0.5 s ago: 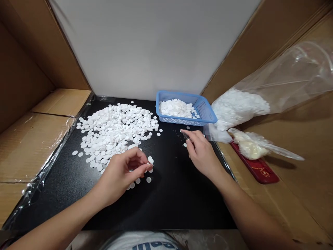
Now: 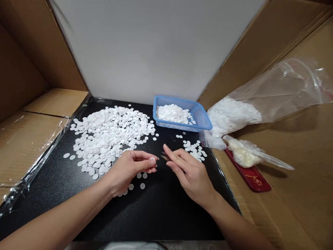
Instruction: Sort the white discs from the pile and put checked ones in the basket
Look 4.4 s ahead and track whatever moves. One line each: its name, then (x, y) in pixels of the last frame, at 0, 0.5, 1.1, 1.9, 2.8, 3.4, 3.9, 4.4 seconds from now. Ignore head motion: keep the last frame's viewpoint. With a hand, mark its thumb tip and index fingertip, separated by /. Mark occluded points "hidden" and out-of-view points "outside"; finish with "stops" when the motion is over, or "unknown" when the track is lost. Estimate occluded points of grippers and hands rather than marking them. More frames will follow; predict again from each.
metal thread snips: (169, 160) (161, 166) (161, 168) (160, 172) (177, 163) (169, 157) (173, 158) (177, 160)
small white disc: (152, 161) (154, 167) (154, 168) (153, 172) (159, 173) hidden hidden hidden
left hand: (161, 161)/(158, 161) (162, 168)/(160, 171) (160, 170)/(159, 173) (159, 175)/(158, 178) (166, 180)/(168, 174) (116, 178)/(117, 182) (111, 190)/(116, 195) (120, 194)/(119, 196)
right hand: (170, 161)/(162, 144) (164, 168)/(152, 156) (163, 169)/(152, 159) (162, 172)/(152, 163) (168, 156)/(164, 147) (170, 157)/(163, 148) (164, 160)/(164, 160) (143, 186)/(141, 189)

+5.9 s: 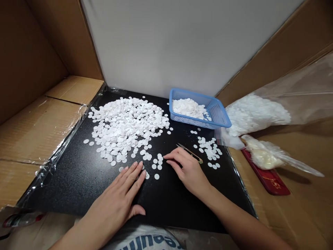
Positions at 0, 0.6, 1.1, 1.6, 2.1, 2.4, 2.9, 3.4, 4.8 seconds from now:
left hand: (147, 210)/(150, 173) (158, 205)/(162, 169) (154, 205)/(160, 177) (162, 209)/(162, 178) (156, 196)/(158, 183) (154, 195)/(157, 183) (136, 204)/(149, 187) unknown
right hand: (170, 159)/(163, 159) (164, 163)/(163, 166) (167, 162)/(163, 162) (170, 162)/(167, 164) (173, 161)/(167, 167) (165, 164)/(163, 167) (164, 163)/(159, 164) (150, 159)/(152, 161) (160, 153)/(156, 156)

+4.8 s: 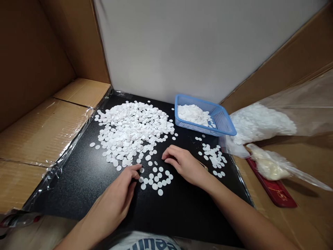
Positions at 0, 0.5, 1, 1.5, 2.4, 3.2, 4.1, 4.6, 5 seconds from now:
left hand: (133, 183)/(139, 182) (147, 182)/(151, 181) (141, 180)/(148, 179) (147, 188)/(155, 186) (136, 172)/(142, 173) (136, 169)/(138, 173) (134, 167)/(148, 156) (135, 169)/(146, 160) (144, 175)/(155, 166)
right hand: (166, 158)/(163, 162) (168, 158)/(160, 159) (160, 164)/(150, 165) (164, 173)/(154, 172) (150, 163)/(149, 165) (146, 158)/(147, 157) (155, 160)/(154, 160) (157, 169)/(160, 168) (155, 153)/(151, 155)

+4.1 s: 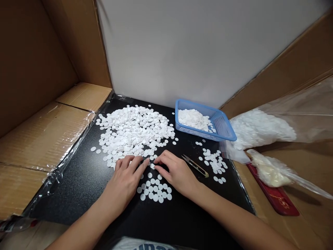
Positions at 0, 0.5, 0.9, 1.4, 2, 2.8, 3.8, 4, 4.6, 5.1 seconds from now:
left hand: (135, 171)/(149, 161) (137, 174)/(147, 165) (145, 180)/(157, 172) (147, 182)/(158, 171) (147, 184)/(153, 186) (145, 174)/(148, 166) (150, 182)/(153, 170) (157, 190)/(157, 168) (144, 164)/(147, 160) (147, 153)/(148, 156)
right hand: (157, 165)/(155, 165) (158, 174)/(161, 173) (157, 158)/(152, 160) (156, 165)/(154, 169) (155, 170)/(155, 175) (152, 161)/(149, 159) (161, 160)/(157, 163) (160, 160)/(159, 162) (161, 158)/(157, 156) (157, 171)/(159, 170)

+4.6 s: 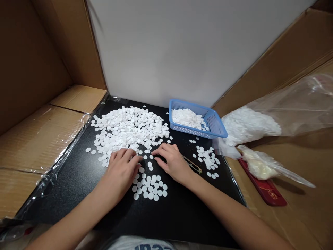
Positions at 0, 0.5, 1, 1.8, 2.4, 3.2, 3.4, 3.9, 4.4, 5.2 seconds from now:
metal thread snips: (191, 164) (191, 164) (191, 164) (191, 164) (191, 164) (189, 161) (191, 162) (199, 164) hidden hidden
small white disc: hidden hidden hidden hidden hidden hidden (144, 157) (166, 169) (169, 162) hidden
left hand: (139, 163)/(142, 160) (142, 153)/(144, 156) (142, 156)/(142, 162) (148, 161)/(148, 164) (136, 145)/(141, 147) (144, 164)/(143, 167) (149, 156)/(143, 157) (170, 168)/(161, 164) (160, 160)/(156, 163) (161, 211)/(162, 175)
right hand: (156, 157)/(152, 155) (152, 170)/(154, 169) (150, 167)/(153, 166) (160, 158)/(159, 158) (152, 157)/(152, 156) (188, 154)/(188, 155) (179, 154)/(178, 156) (164, 172)/(164, 166) (172, 161)/(170, 159) (164, 159)/(158, 158)

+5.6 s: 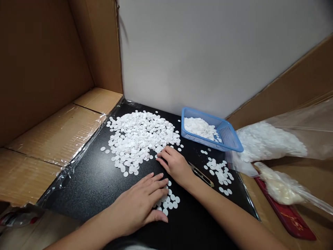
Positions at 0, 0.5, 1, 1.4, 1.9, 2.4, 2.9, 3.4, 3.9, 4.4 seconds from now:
metal thread snips: hidden hidden (197, 164) (195, 163) (190, 162) (188, 165) (188, 166) (200, 170) (223, 166) (187, 161)
small white disc: (157, 157) (162, 178) (183, 161) (177, 157) (179, 160) (182, 164) (182, 164) (182, 167) hidden hidden
left hand: (169, 219)/(171, 193) (167, 173)/(166, 172) (188, 158)/(180, 162) (176, 157)/(180, 155) (179, 161)/(181, 160) (188, 162)/(184, 165) (191, 163)/(186, 166) (188, 168)/(186, 168) (173, 167)/(179, 165) (158, 154)/(158, 154)
right hand: (158, 157)/(156, 159) (167, 176)/(165, 178) (196, 168)/(198, 165) (209, 157)/(205, 138) (193, 167)/(185, 151) (191, 168)/(182, 156) (191, 169)/(181, 156) (189, 169)/(185, 161) (209, 163)/(212, 168) (189, 164)/(184, 154)

